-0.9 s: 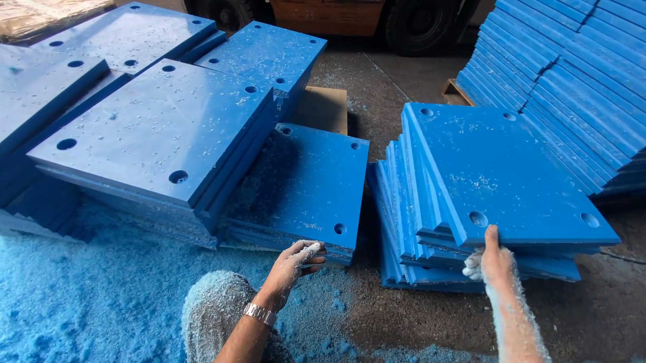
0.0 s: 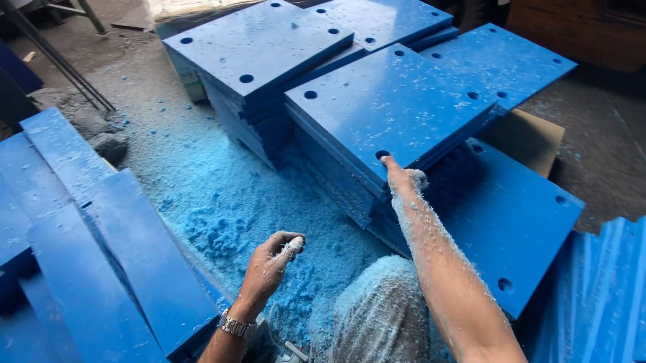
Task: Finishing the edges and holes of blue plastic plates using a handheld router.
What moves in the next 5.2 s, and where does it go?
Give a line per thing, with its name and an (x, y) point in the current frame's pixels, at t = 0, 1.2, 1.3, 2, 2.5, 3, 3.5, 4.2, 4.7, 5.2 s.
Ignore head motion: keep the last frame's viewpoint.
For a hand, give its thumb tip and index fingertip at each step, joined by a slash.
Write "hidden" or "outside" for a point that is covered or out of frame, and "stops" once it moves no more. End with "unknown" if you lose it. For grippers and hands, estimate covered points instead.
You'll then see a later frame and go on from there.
square blue plate with four holes, speckled with shavings: (392, 100) (406, 230) (414, 225) (404, 203) (404, 200) (405, 199) (405, 201) (406, 202) (391, 221) (212, 284)
left hand: (298, 242)/(304, 239) (346, 196)/(335, 198) (349, 192)/(338, 197) (337, 181)/(327, 185) (337, 178)/(326, 182) (338, 177)/(326, 186) (339, 179)/(327, 186) (338, 181)/(325, 185) (328, 207)/(309, 217) (181, 323)/(185, 337)

